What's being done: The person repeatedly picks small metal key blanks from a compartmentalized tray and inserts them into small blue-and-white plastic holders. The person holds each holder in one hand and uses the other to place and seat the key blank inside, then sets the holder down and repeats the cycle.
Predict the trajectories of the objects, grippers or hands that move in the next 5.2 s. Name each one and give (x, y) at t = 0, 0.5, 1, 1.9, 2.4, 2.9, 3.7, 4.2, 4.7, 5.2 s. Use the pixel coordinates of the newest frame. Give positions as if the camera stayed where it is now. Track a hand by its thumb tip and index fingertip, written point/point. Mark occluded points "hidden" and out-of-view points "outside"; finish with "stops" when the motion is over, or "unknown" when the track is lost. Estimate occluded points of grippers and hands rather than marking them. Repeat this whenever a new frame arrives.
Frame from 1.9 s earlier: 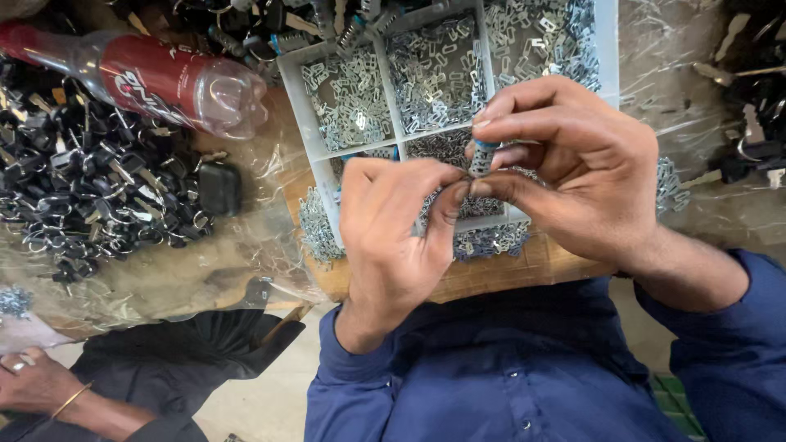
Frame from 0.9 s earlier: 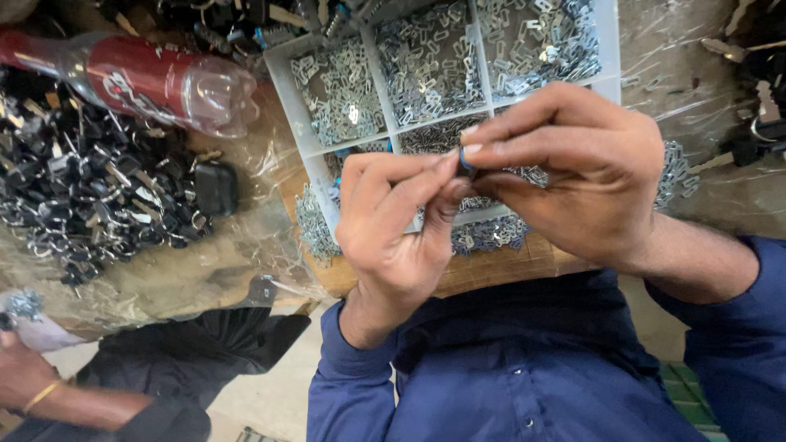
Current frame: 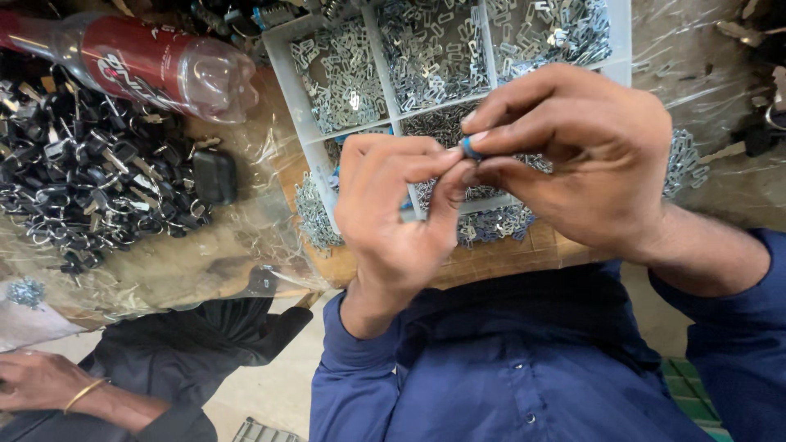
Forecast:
grey lock cylinder with blue cap: (470, 150) (475, 132) (478, 134) (470, 146) (475, 150) (484, 120) (490, 112) (478, 149) (487, 125) (474, 158)
right hand: (476, 166)/(484, 139) (481, 147)/(482, 99) (486, 150)/(492, 106) (481, 161)/(483, 127) (481, 161)/(479, 130) (489, 136)/(494, 94) (496, 128)/(504, 82) (479, 161)/(487, 135) (488, 141)/(501, 97) (478, 166)/(490, 149)

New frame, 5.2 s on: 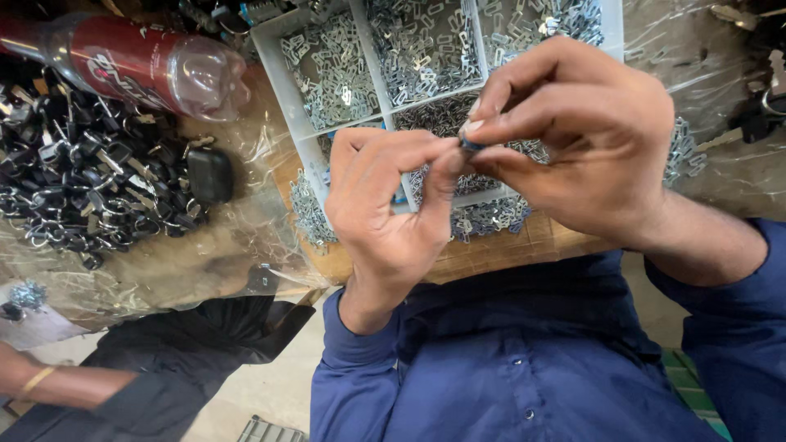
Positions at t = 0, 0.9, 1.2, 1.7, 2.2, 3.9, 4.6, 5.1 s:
grey lock cylinder with blue cap: (470, 145) (487, 127) (470, 124) (474, 156) (477, 138) (615, 265) (604, 233) outside
left hand: (462, 152)/(446, 150) (421, 178)/(388, 195) (446, 148)/(428, 147) (455, 160)/(432, 165) (446, 157)/(429, 154) outside (469, 362)/(469, 346) (655, 341)/(696, 325)
right hand: (474, 153)/(486, 135) (490, 134)/(489, 99) (481, 124)/(477, 101) (481, 161)/(474, 140) (479, 149)/(480, 120) (608, 285)/(613, 252) (603, 256)/(614, 228) (763, 320)/outside

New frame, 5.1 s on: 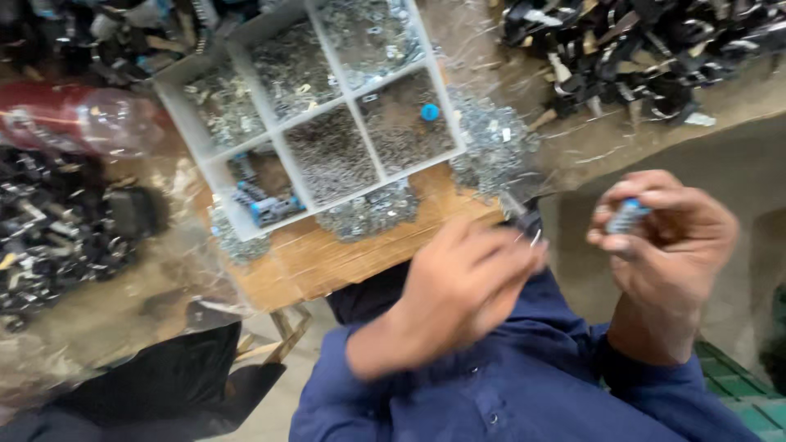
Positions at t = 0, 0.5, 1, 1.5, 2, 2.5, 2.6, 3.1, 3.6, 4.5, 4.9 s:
grey lock cylinder with blue cap: (626, 217) (513, 159) (611, 179) (582, 215) (506, 252) (477, 284) (462, 277) (433, 287) (404, 296) (420, 286) (435, 311)
black-headed keys on a ring: (526, 223) (482, 184) stops
left hand: (531, 275)/(545, 249) (436, 230)/(438, 209) (462, 278)/(475, 252) (448, 225)/(460, 194) (437, 237)/(435, 202) (414, 256)/(425, 234) (402, 272)/(411, 254) (408, 311)/(415, 295) (301, 285)/(294, 278) (408, 279)/(399, 275) (432, 307)/(421, 290)
right hand: (609, 241)/(640, 206) (495, 178)/(522, 152) (587, 199)/(624, 171) (568, 231)/(593, 204) (498, 271)/(513, 241) (474, 303)/(476, 268) (462, 297)/(462, 264) (439, 311)/(424, 284) (411, 309)/(395, 282) (428, 302)/(419, 274) (442, 320)/(432, 292)

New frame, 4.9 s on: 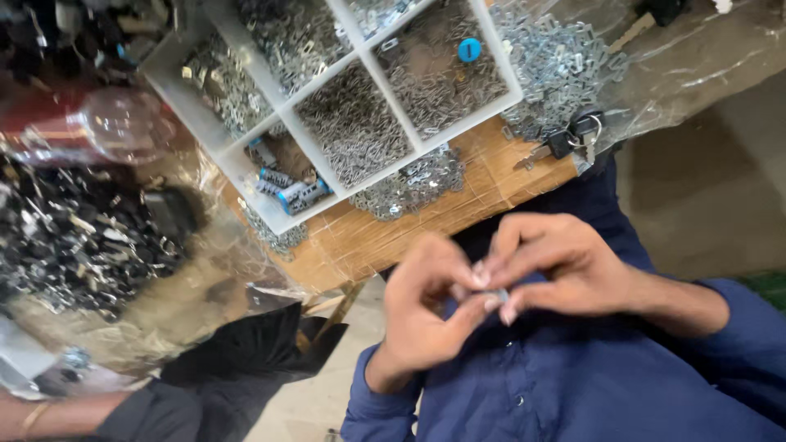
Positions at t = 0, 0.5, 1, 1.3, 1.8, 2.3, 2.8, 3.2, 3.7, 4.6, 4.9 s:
grey lock cylinder with blue cap: (496, 295) (579, 252) (511, 241) (489, 254) (454, 288) (464, 275) (468, 262) (476, 261) (472, 251) (488, 266) (512, 260)
left hand: (492, 295)/(478, 278) (495, 193)/(487, 153) (428, 263)/(421, 256) (471, 263)/(457, 264) (433, 311)/(429, 301) (382, 255)/(333, 230) (356, 241)/(352, 239) (366, 269)/(333, 253) (384, 283)/(376, 277) (442, 266)/(431, 249) (407, 260)/(389, 241)
right hand: (506, 302)/(492, 274) (575, 276)/(580, 233) (520, 264)/(509, 223) (498, 270)/(484, 236) (466, 302)/(442, 277) (476, 290)/(452, 259) (479, 279)/(459, 249) (484, 276)/(465, 245) (479, 267)/(463, 230) (495, 284)/(480, 250) (514, 282)/(506, 244)

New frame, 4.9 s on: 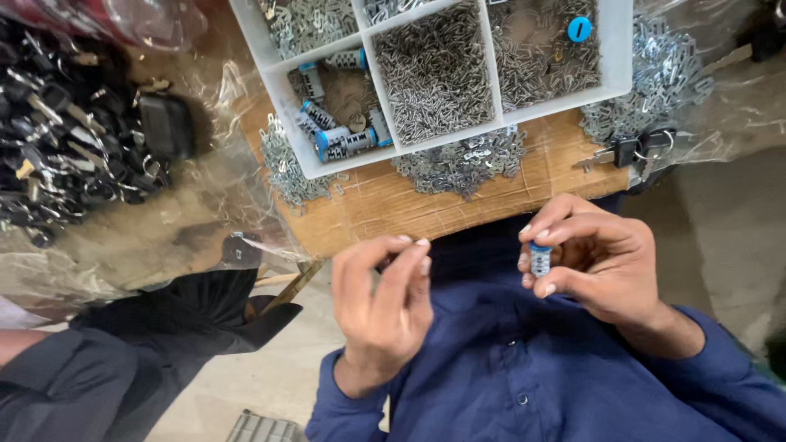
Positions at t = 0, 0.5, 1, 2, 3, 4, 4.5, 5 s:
grey lock cylinder with blue cap: (540, 259) (526, 256) (505, 263) (511, 256) (500, 248) hidden hidden hidden
black-headed keys on a ring: (636, 149) (636, 149) (636, 149) (636, 149) (447, 276) hidden hidden hidden
grey lock cylinder with blue cap: hidden hidden hidden hidden hidden hidden (463, 24) outside
left hand: (443, 235)/(437, 208) (449, 265)/(439, 262) (488, 284)/(499, 272) (487, 286)/(510, 265) (465, 272)/(450, 256) (336, 90)/(321, 68) (410, 119)/(396, 87) (429, 65)/(420, 19)
right hand: (535, 282)/(539, 241) (522, 274)/(520, 236) (511, 281)/(502, 248) (517, 276)/(511, 247) (514, 246)/(500, 231) (398, 22)/outside (473, 4)/outside (497, 4)/outside

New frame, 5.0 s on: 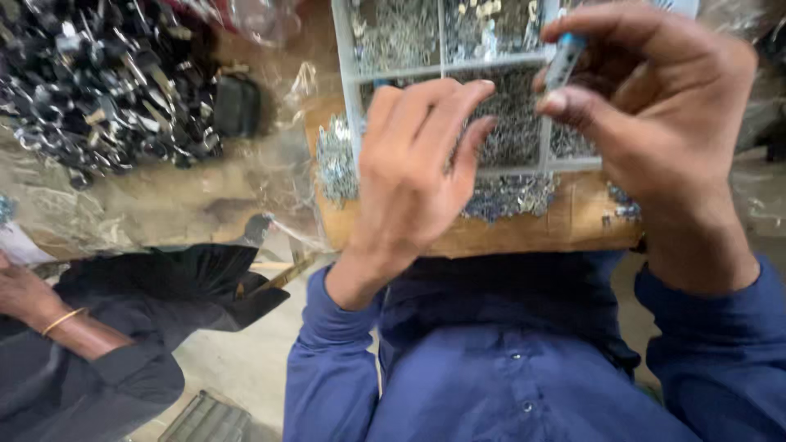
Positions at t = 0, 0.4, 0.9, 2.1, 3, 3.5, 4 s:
grey lock cylinder with blue cap: (562, 64) (352, 174) hidden (500, 91) (493, 93) (494, 104) (497, 99)
left hand: (473, 125)/(473, 92) (376, 197)/(363, 179) (407, 189)/(403, 162) (471, 117)/(465, 106) (474, 103)/(471, 76) (467, 118)/(456, 109) (470, 110)/(461, 95)
right hand: (533, 91)/(553, 29) (376, 205)/(372, 156) (380, 203)/(377, 151) (500, 117)/(513, 68) (500, 113)/(509, 77) (490, 116)/(507, 83) (498, 116)/(512, 86)

